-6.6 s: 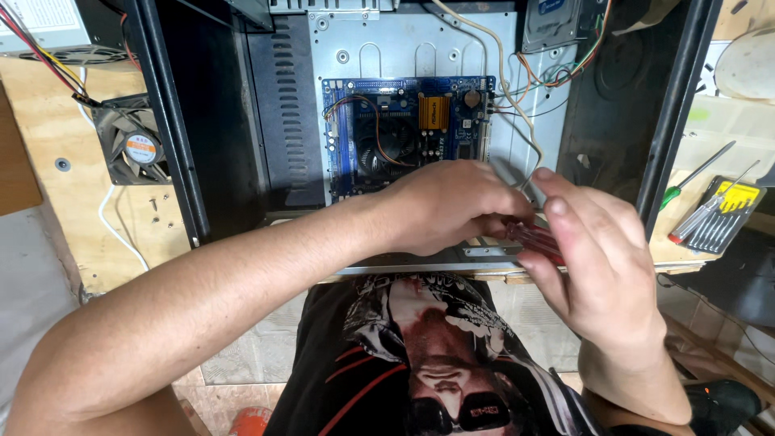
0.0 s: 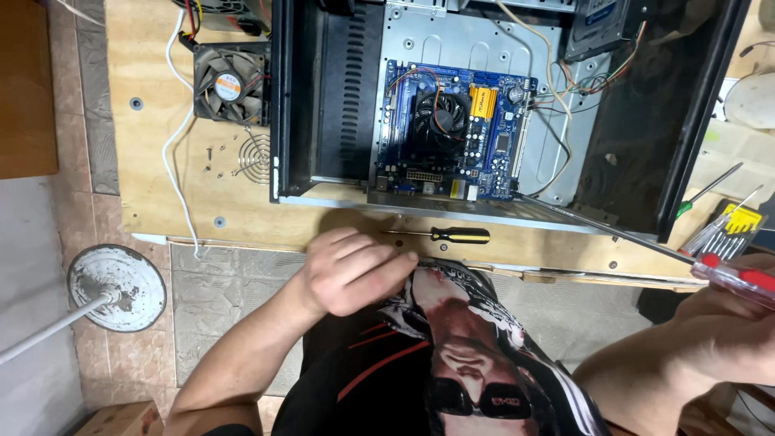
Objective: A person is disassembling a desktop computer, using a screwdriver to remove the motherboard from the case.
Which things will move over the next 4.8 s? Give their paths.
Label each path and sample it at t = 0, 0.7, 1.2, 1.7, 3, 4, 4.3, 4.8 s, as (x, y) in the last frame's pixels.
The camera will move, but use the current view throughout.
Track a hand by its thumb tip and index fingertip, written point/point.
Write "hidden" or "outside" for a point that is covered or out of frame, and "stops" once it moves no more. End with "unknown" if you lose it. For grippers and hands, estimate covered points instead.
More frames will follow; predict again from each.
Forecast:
red-handled long screwdriver: (700, 265) (594, 230) (487, 199) (443, 169) (437, 121) (414, 163) stops
left hand: (415, 258)/(410, 258) (366, 163)/(382, 158) (460, 188)/(458, 187) (429, 163)/(421, 173) (410, 98)/(414, 86) (416, 170)/(397, 161) (415, 168)/(397, 160) (408, 175)/(404, 162)
right hand: outside/(730, 271) (693, 274)/(689, 257) (517, 252)/(547, 220) (458, 214)/(485, 179) (485, 158)/(537, 125) (415, 177)/(448, 146) stops

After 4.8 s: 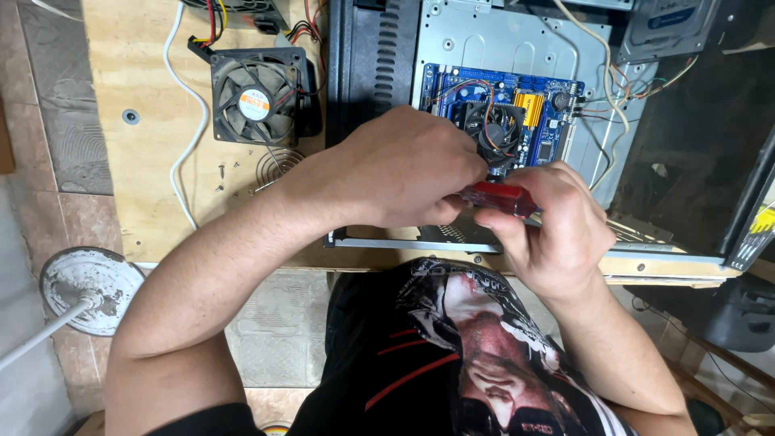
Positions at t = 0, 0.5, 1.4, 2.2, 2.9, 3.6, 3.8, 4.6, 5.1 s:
red-handled long screwdriver: (472, 194) (471, 193) (465, 193) (467, 194) (463, 202) (458, 202) stops
left hand: (458, 202)/(451, 185) (461, 206)/(449, 183) (463, 203)/(441, 186) (464, 209)/(444, 190) (451, 215)/(480, 203) (450, 220)/(452, 208) (452, 222)/(457, 193) (469, 232)/(466, 198) (462, 240)/(459, 192)
right hand: (484, 220)/(518, 181) (483, 225)/(514, 182) (480, 224)/(511, 183) (480, 226)/(510, 184) (465, 217)/(515, 209) (458, 241)/(491, 214) (450, 233)/(518, 241) (481, 241)/(468, 213) (482, 238)/(494, 197)

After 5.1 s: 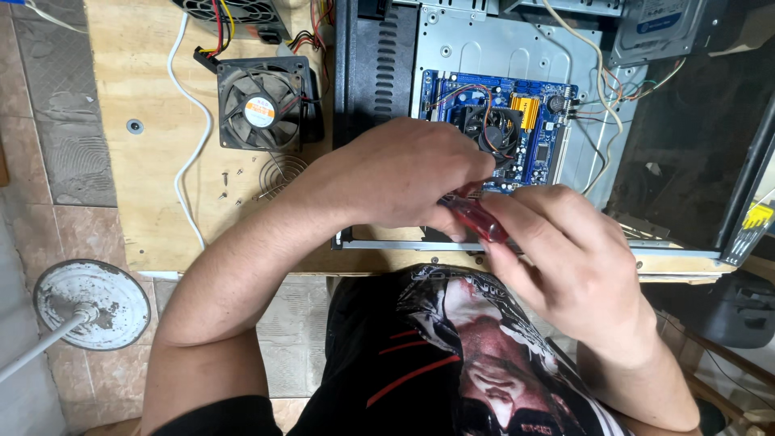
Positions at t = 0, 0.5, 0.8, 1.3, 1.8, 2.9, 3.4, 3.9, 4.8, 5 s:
red-handled long screwdriver: (460, 206) (465, 202) (466, 201) (473, 196) (475, 199) (473, 202) (498, 197) (471, 198) stops
left hand: (465, 242)/(461, 195) (460, 235)/(467, 195) (471, 242)/(464, 185) (467, 218)/(483, 189) (473, 211)/(478, 192) (465, 215)/(470, 203) (469, 207)/(469, 202) (456, 228)/(460, 189) (457, 221)/(460, 190) (454, 217)/(462, 189)
right hand: (486, 239)/(497, 199) (489, 238)/(511, 205) (479, 236)/(513, 196) (504, 232)/(499, 185) (509, 225)/(489, 200) (518, 226)/(487, 208) (490, 228)/(475, 186) (490, 225)/(491, 191) (497, 224)/(496, 208) (503, 218)/(501, 203)

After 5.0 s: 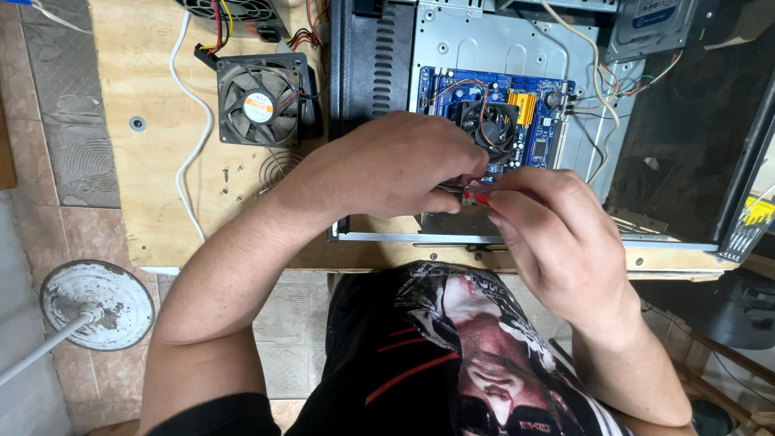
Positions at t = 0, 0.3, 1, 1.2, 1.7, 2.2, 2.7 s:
red-handled long screwdriver: (471, 193) (468, 191) (469, 193) (469, 193) (467, 208) stops
left hand: (453, 212)/(461, 184) (457, 199)/(456, 182) (461, 199)/(461, 182) (460, 201)/(460, 186) (466, 215)/(470, 214) (461, 217)/(470, 217) (462, 220)/(464, 216)
right hand: (499, 211)/(497, 196) (490, 208)/(490, 192) (489, 211)/(491, 197) (487, 213)/(489, 197) (461, 234)/(483, 197) stops

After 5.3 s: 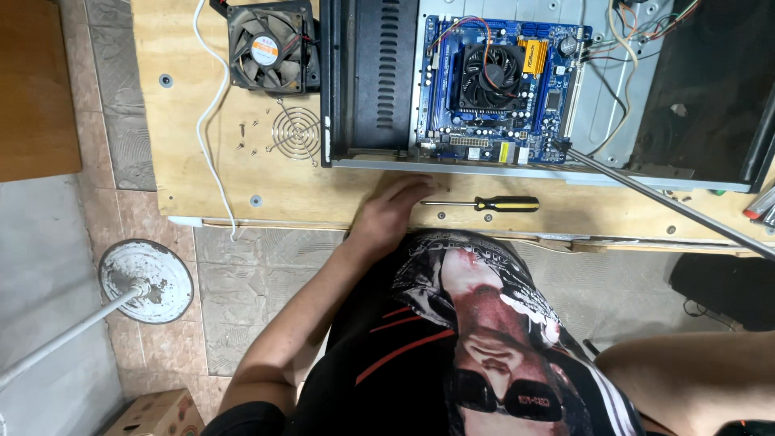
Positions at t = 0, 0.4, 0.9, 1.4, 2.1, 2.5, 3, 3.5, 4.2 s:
red-handled long screwdriver: hidden hidden hidden (701, 271) (611, 218) (598, 210) (591, 206) (626, 202) (626, 202)
left hand: (412, 191)/(433, 186) (423, 194)/(434, 188) (409, 196)/(413, 191) (424, 221)/(416, 218) (440, 76)/(420, 38) (513, 45)/(507, 49) (528, 102)/(518, 91) (472, 180)/(466, 168) (470, 155)/(447, 161)

